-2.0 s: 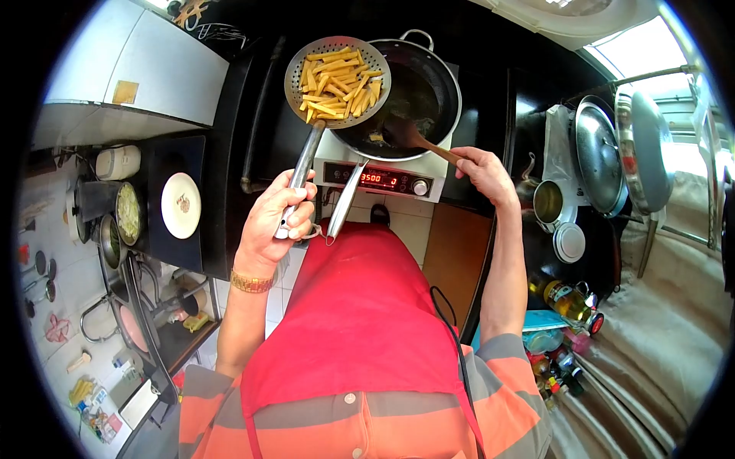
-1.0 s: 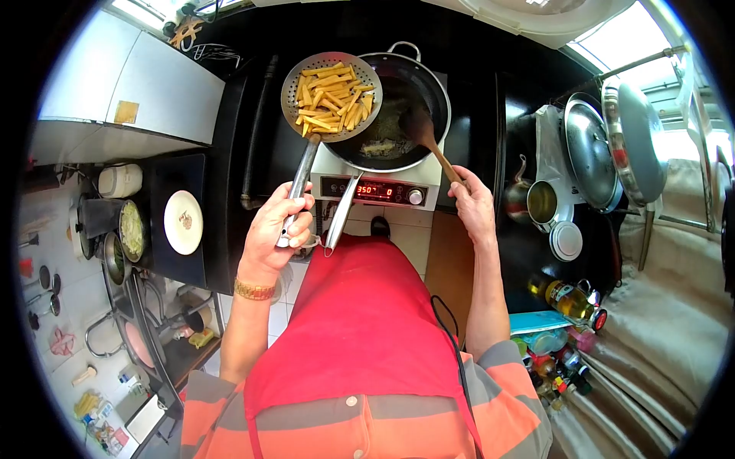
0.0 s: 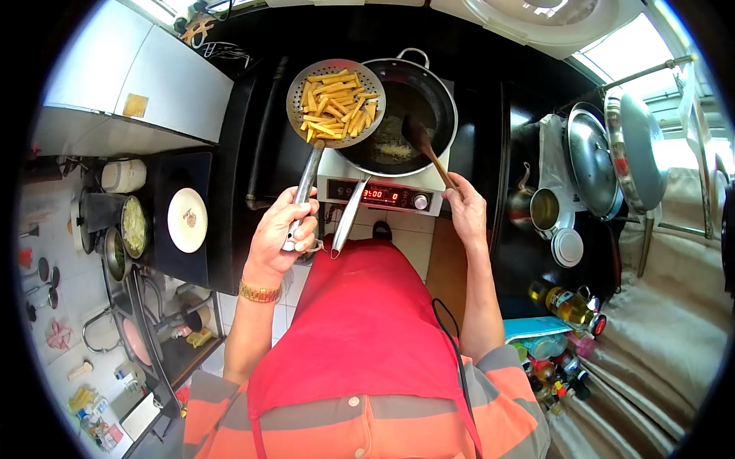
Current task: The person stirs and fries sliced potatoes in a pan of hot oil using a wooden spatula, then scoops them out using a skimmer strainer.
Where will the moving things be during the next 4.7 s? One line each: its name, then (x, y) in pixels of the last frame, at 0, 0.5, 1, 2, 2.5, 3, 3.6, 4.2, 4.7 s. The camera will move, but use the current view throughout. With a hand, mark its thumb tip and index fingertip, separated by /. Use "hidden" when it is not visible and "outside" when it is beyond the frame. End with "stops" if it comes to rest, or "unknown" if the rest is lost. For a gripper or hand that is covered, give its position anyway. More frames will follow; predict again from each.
metal skimmer strainer: (333, 111) (335, 109) (335, 108) (335, 111) (335, 110) (339, 108) (343, 107) (369, 85) (339, 73)
wooden spatula: (432, 156) (438, 156) (425, 161) (438, 151) (435, 147) (435, 149) (414, 161) (432, 145) (385, 156)
batch of potato strips: (338, 106) (340, 102) (339, 101) (340, 104) (339, 103) (342, 103) (345, 103) (372, 126) (375, 118)
right hand: (451, 191)/(451, 176) (448, 193)/(450, 175) (449, 194)/(448, 176) (455, 186)/(456, 170) (450, 185)/(450, 173) (453, 187)/(450, 174) (426, 189)/(424, 176) (448, 178)/(450, 164) (408, 179)/(404, 167)

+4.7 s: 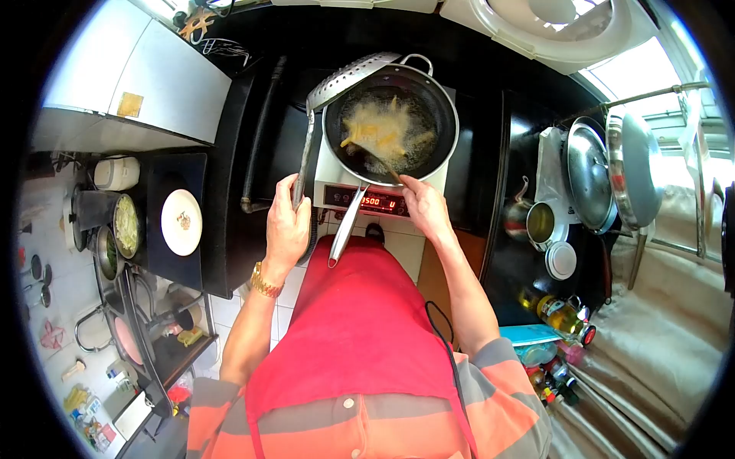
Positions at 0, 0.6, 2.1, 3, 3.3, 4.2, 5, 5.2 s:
metal skimmer strainer: (345, 80) (352, 79) (341, 82) (319, 92) (324, 88) (334, 86) (336, 90) (344, 93)
wooden spatula: (386, 166) (402, 130) (401, 152) (401, 184) (404, 190) (400, 162) (422, 127) (413, 141)
left hand: (304, 199)/(298, 176) (313, 202)/(306, 180) (290, 197)/(285, 176) (288, 201)/(286, 194) (289, 201)/(287, 193) (294, 204)/(293, 190) (297, 199)/(295, 187) (302, 193)/(299, 182)
right hand: (408, 190)/(405, 178) (422, 147)/(416, 138) (419, 168)/(415, 158) (427, 216)/(426, 201) (426, 219)/(425, 203) (423, 186)/(420, 176) (441, 147)/(440, 138) (440, 163)/(439, 152)

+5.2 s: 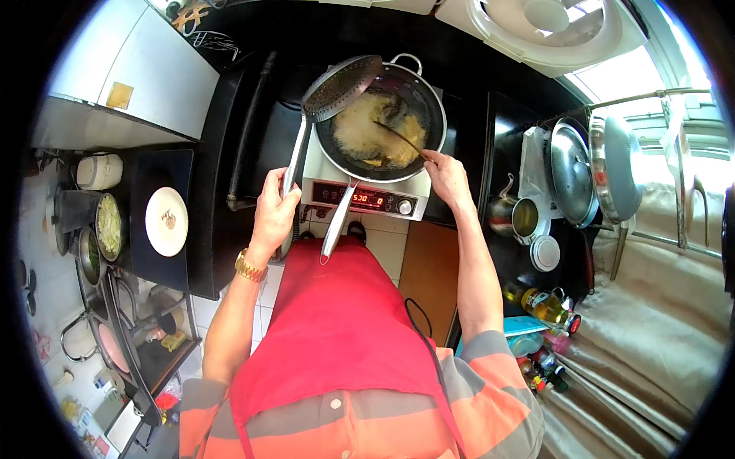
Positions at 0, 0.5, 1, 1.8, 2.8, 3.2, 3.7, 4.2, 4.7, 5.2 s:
metal skimmer strainer: (340, 90) (353, 76) (358, 98) (359, 83) (372, 97) (347, 85) (367, 107) (363, 80) (364, 93) (364, 99)
wooden spatula: (404, 139) (447, 144) (414, 168) (436, 139) (428, 143) (394, 166) (400, 149) (443, 132) (433, 131) (427, 143)
batch of potato strips: (377, 129) (381, 121) (376, 129) (378, 129) (380, 133) (383, 126) (384, 129) (392, 120) (390, 123) (382, 125)
left hand: (296, 189)/(292, 177) (305, 161)/(299, 146) (321, 182)/(315, 171) (313, 180)/(308, 170) (312, 180)/(309, 170) (297, 179)/(292, 165) (323, 193)/(316, 180) (312, 166)/(306, 151) (320, 159)/(314, 145) (312, 188)/(309, 177)
right hand: (430, 160)/(429, 150) (466, 165)/(463, 158) (429, 176)/(422, 170) (456, 160)/(453, 151) (448, 157)/(441, 149) (429, 188)/(422, 176) (424, 174)/(416, 162) (461, 159)/(459, 151) (448, 143)/(444, 137) (448, 161)/(444, 152)

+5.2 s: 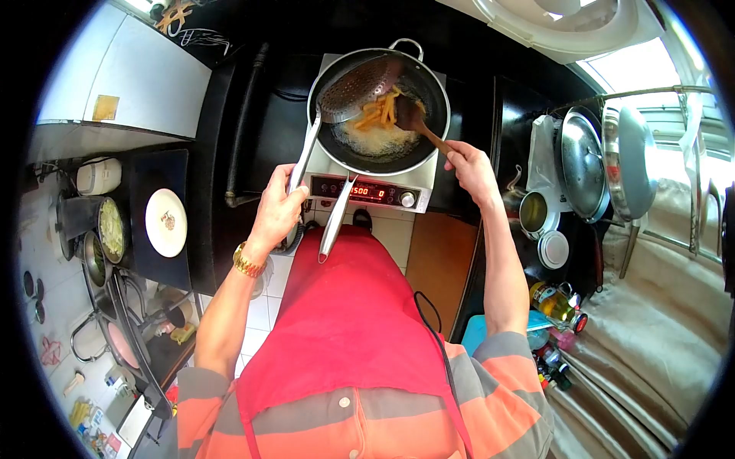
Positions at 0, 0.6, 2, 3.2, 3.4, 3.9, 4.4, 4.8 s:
metal skimmer strainer: (357, 90) (343, 85) (357, 83) (359, 60) (366, 60) (360, 84) (352, 104) (351, 105)
wooden spatula: (428, 134) (412, 161) (421, 140) (439, 101) (435, 89) (435, 105) (426, 142) (421, 77)
batch of potato strips: (378, 117) (376, 124) (378, 116) (377, 118) (377, 118) (375, 122) (367, 140) (365, 130)
left hand: (305, 187)/(302, 175) (301, 174)/(295, 157) (316, 170)/(309, 156) (297, 143)/(293, 126) (299, 133)/(295, 115) (285, 143)/(284, 134) (298, 170)/(296, 174) (304, 168)/(304, 174)
right hand: (451, 153)/(447, 143) (440, 180)/(431, 170) (439, 151)/(433, 147) (462, 124)/(459, 110) (460, 107)/(455, 96) (472, 111)/(463, 105) (461, 143)/(453, 143) (449, 88)/(443, 81)

